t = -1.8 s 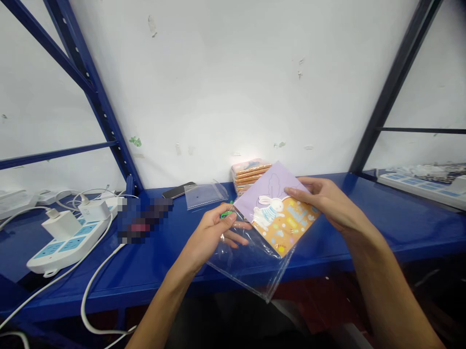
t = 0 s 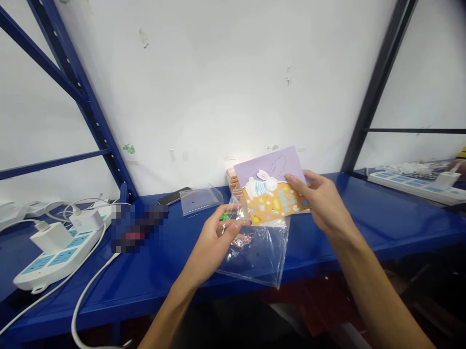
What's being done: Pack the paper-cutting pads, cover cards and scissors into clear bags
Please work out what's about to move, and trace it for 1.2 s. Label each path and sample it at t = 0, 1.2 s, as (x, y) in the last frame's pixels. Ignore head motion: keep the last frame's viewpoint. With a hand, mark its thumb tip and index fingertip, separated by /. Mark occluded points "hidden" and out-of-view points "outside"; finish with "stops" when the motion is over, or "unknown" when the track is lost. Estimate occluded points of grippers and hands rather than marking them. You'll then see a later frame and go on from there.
clear plastic bag with green zipper: (255, 246) (257, 257)
left hand: (246, 217)/(242, 209) (249, 223)/(249, 216)

